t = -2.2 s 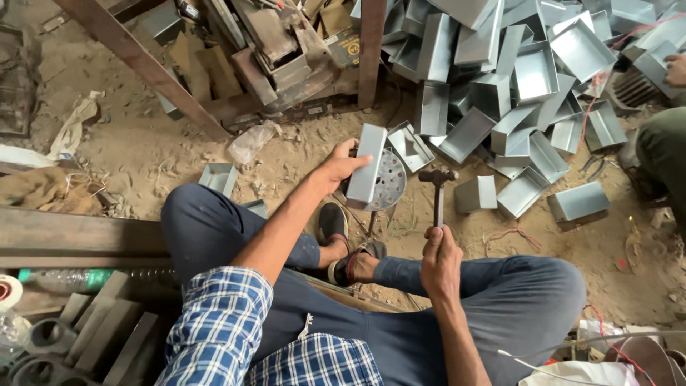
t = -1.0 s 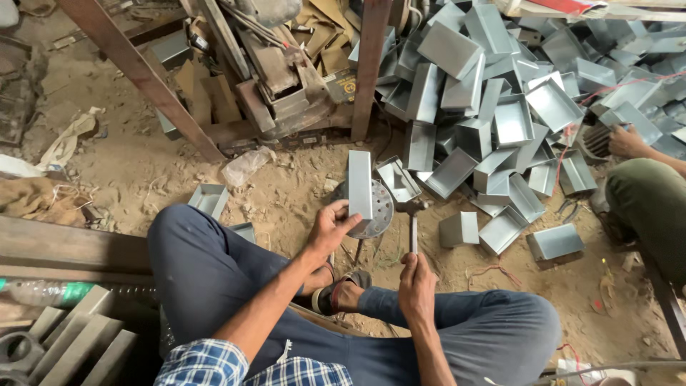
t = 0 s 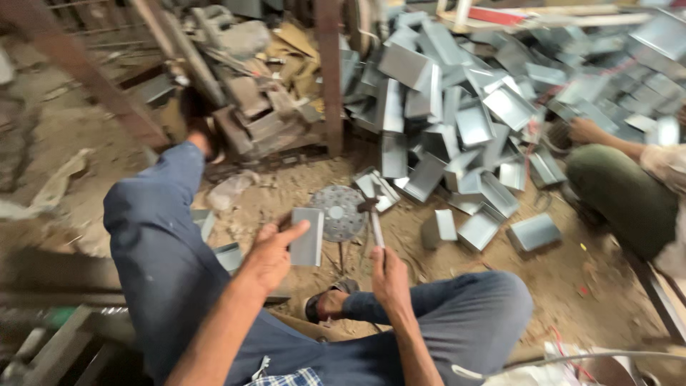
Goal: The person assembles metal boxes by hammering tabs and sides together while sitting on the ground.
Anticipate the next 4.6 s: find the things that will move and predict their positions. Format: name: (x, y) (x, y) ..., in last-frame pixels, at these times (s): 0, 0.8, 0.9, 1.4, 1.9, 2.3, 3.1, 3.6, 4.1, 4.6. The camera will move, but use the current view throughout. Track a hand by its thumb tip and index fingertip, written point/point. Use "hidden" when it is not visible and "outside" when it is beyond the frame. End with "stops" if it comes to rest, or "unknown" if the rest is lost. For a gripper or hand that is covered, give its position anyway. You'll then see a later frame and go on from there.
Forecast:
galvanized sheet-metal box: (307, 237) (314, 210) (320, 210) (317, 193) (327, 191) (328, 191) (315, 187) (311, 192) (302, 193) (290, 207)
small hammer: (374, 221) (365, 230) (366, 227) (364, 222) (371, 210) (347, 192) (388, 237) (359, 233) (358, 233) (366, 232)
left hand: (304, 224)/(308, 216) (318, 226)/(317, 203) (323, 224)/(316, 203) (333, 208)/(319, 185) (330, 213)/(319, 176) (329, 213)/(321, 169) (337, 210)/(299, 161) (337, 203)/(273, 185) (317, 206)/(282, 187) (287, 198)/(293, 207)
right hand: (380, 249)/(377, 255) (371, 259)/(372, 232) (370, 258)/(373, 232) (368, 252)/(371, 225) (380, 244)/(379, 215) (359, 232)/(357, 201) (388, 269)/(395, 243) (363, 262)/(367, 237) (362, 262)/(366, 236) (366, 258)/(373, 245)

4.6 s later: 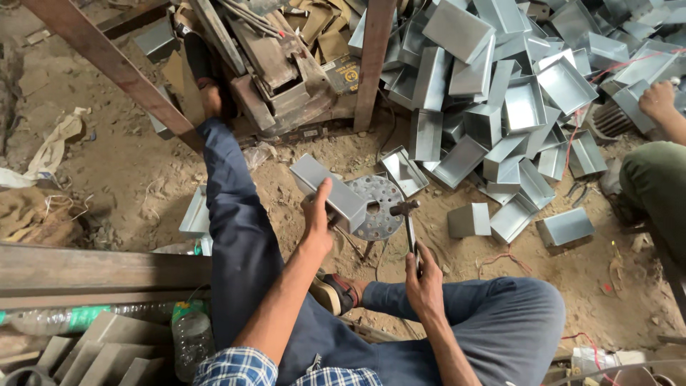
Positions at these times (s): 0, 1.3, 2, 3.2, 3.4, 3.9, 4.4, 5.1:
galvanized sheet-metal box: (329, 192) (337, 199) (377, 221) (374, 213) (365, 208) (364, 204) (362, 227) (364, 228)
small hammer: (409, 225) (397, 222) (433, 207) (374, 202) (380, 201) (396, 207) (450, 224) (378, 193)
left hand: (329, 183)/(329, 190) (339, 194)/(337, 200) (340, 206)/(375, 217) (340, 209)/(373, 214) (332, 219)/(351, 222) (390, 225)/(343, 198) (362, 218)/(354, 211) (365, 216)/(359, 222)
right hand: (409, 254)/(416, 240) (403, 260)/(407, 227) (437, 249)/(448, 214) (392, 256)/(386, 213) (395, 258)/(392, 213) (400, 260)/(405, 234) (442, 260)/(458, 234) (395, 220)/(393, 188)

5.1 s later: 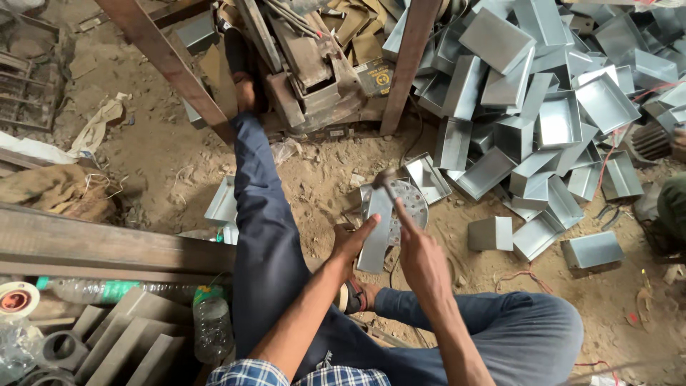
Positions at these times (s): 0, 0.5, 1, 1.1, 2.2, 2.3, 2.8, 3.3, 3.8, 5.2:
galvanized sheet-metal box: (376, 229) (375, 230) (371, 229) (371, 230) (345, 203) (345, 204) (343, 204) (344, 202) (345, 202) (387, 213)
small hammer: (392, 195) (384, 195) (438, 224) (438, 223) (414, 223) (421, 218) (448, 220) (428, 219) (422, 221) (430, 228)
left hand: (378, 217)/(371, 223) (379, 216)/(368, 225) (372, 217)/(369, 219) (373, 219)/(372, 223) (347, 204)/(344, 197) (346, 203)/(342, 197) (344, 203)/(341, 196) (345, 202)/(342, 198) (345, 202)/(344, 198) (360, 198)/(404, 223)
right hand: (408, 224)/(408, 191) (407, 231)/(403, 194) (433, 258)/(446, 232) (434, 257)/(447, 230) (420, 251)/(426, 236) (423, 247)/(425, 241) (444, 246)/(438, 245) (428, 245)/(424, 243) (424, 248)/(421, 246) (431, 260)/(440, 234)

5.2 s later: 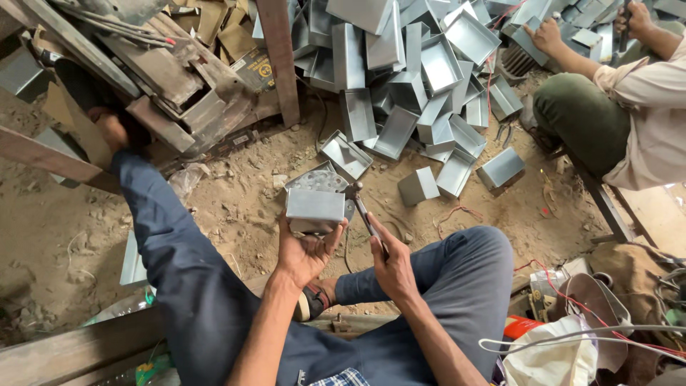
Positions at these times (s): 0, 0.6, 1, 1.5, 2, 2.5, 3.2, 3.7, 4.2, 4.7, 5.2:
small hammer: (360, 208) (359, 217) (354, 219) (354, 222) stops
left hand: (284, 204)/(336, 212) (265, 219)/(266, 219) (349, 228)/(289, 200) (339, 223)/(283, 190) (341, 219)/(288, 184) stops
right hand: (371, 238)/(372, 211) (365, 233)/(363, 208) (360, 235)/(357, 210) (358, 237)/(354, 211) stops

